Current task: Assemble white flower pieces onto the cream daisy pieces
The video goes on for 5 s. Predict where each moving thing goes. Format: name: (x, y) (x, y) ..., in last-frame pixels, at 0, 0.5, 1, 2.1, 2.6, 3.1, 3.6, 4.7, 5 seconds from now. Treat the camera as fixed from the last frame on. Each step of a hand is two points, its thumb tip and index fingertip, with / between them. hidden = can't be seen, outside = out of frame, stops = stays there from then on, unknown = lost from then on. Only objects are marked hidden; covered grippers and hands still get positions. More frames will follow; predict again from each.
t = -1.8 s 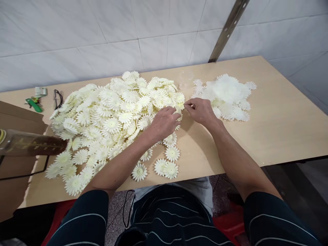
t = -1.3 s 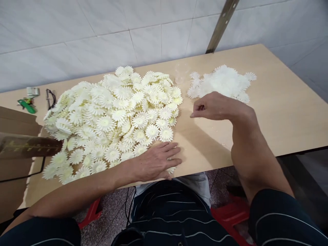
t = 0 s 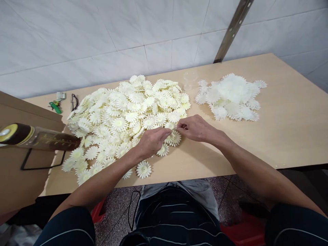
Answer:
cream daisy stack: (173, 128) (168, 128) (170, 113) (177, 111) (178, 107) (178, 108) (179, 106) (178, 108) (179, 109)
left hand: (168, 133)/(172, 133) (166, 121)/(167, 121) (172, 103)/(167, 111) (180, 102)/(173, 114) (181, 101)/(174, 113) (181, 100)/(175, 111) (184, 105)/(180, 103) (179, 101)/(174, 107) (181, 102)/(176, 107)
right hand: (178, 129)/(179, 132) (170, 124)/(174, 129) (168, 108)/(175, 116) (174, 105)/(184, 116) (176, 106)/(180, 109) (178, 112)/(175, 102) (178, 107)/(180, 116) (177, 111)/(175, 105) (181, 106)/(179, 108)

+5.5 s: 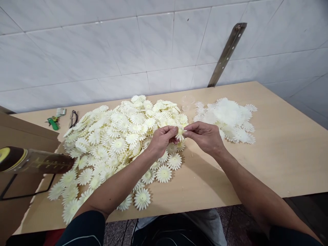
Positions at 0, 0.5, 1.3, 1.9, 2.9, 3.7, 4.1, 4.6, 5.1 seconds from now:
cream daisy stack: (180, 133) (184, 139) (181, 136) stops
left hand: (183, 127)/(177, 133) (189, 132)/(176, 140) (184, 126)/(175, 138) (182, 127)/(177, 133) (182, 126)/(178, 133) (183, 127)/(179, 133) (181, 125)/(176, 133) (182, 127)/(179, 133) (182, 127)/(180, 133)
right hand: (181, 132)/(183, 131) (181, 143)/(176, 131) (180, 137)/(176, 133) (181, 131)/(179, 122) (179, 129)/(188, 139) (178, 131)/(186, 139) (178, 130)/(184, 136) (178, 131)/(186, 139) (179, 129)/(186, 138)

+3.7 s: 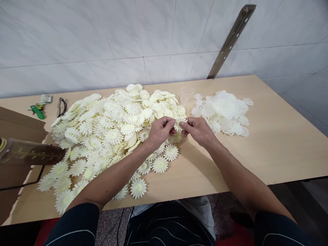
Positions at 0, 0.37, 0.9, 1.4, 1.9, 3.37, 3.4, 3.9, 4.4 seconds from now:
thin white flower piece: hidden hidden hidden hidden hidden (188, 114) (189, 113) (198, 108) hidden
left hand: (181, 118)/(176, 124) (178, 116)/(174, 124) (180, 118)/(176, 124) (180, 118)/(177, 125) (178, 116)/(173, 125) (176, 122)/(172, 120) (176, 122)/(172, 120) (176, 123)/(171, 120) (178, 124)/(173, 121)
right hand: (176, 122)/(183, 131) (176, 121)/(182, 128) (175, 123)/(183, 131) (177, 120)/(183, 130) (174, 125)/(176, 122) (188, 109)/(189, 119) (189, 109)/(190, 119) (202, 103)/(203, 112) (176, 123)/(178, 122)

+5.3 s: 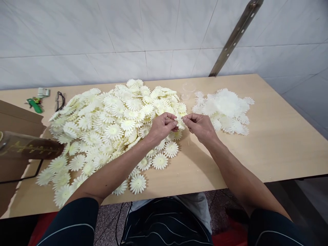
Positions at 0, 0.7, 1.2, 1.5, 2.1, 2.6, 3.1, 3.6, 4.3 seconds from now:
right hand: (179, 116)/(182, 124) (190, 109)/(195, 116) (218, 101)/(218, 99) (175, 121)/(174, 121) (179, 120)/(179, 124) (181, 113)/(184, 121) (198, 106)/(202, 115) (192, 113)/(193, 113) (176, 122)/(178, 123)

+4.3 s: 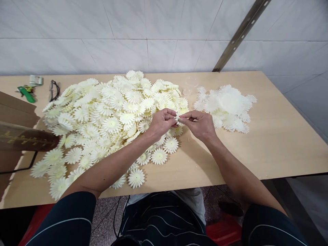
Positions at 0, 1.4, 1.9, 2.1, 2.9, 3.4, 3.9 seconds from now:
left hand: (178, 121)/(176, 115) (180, 119)/(175, 115) (180, 118)/(175, 113) (183, 117)/(176, 114) (188, 118)/(178, 114) (174, 119)/(173, 106) (186, 115)/(181, 117)
right hand: (177, 118)/(179, 118) (216, 99)/(217, 96) (177, 117)/(179, 119) (180, 116)/(180, 121) (183, 112)/(181, 117) (198, 102)/(198, 112) (184, 114)/(181, 116)

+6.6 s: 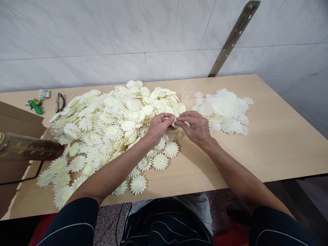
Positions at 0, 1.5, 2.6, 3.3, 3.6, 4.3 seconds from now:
right hand: (176, 121)/(174, 122) (179, 117)/(177, 120) (173, 122)/(180, 121) stops

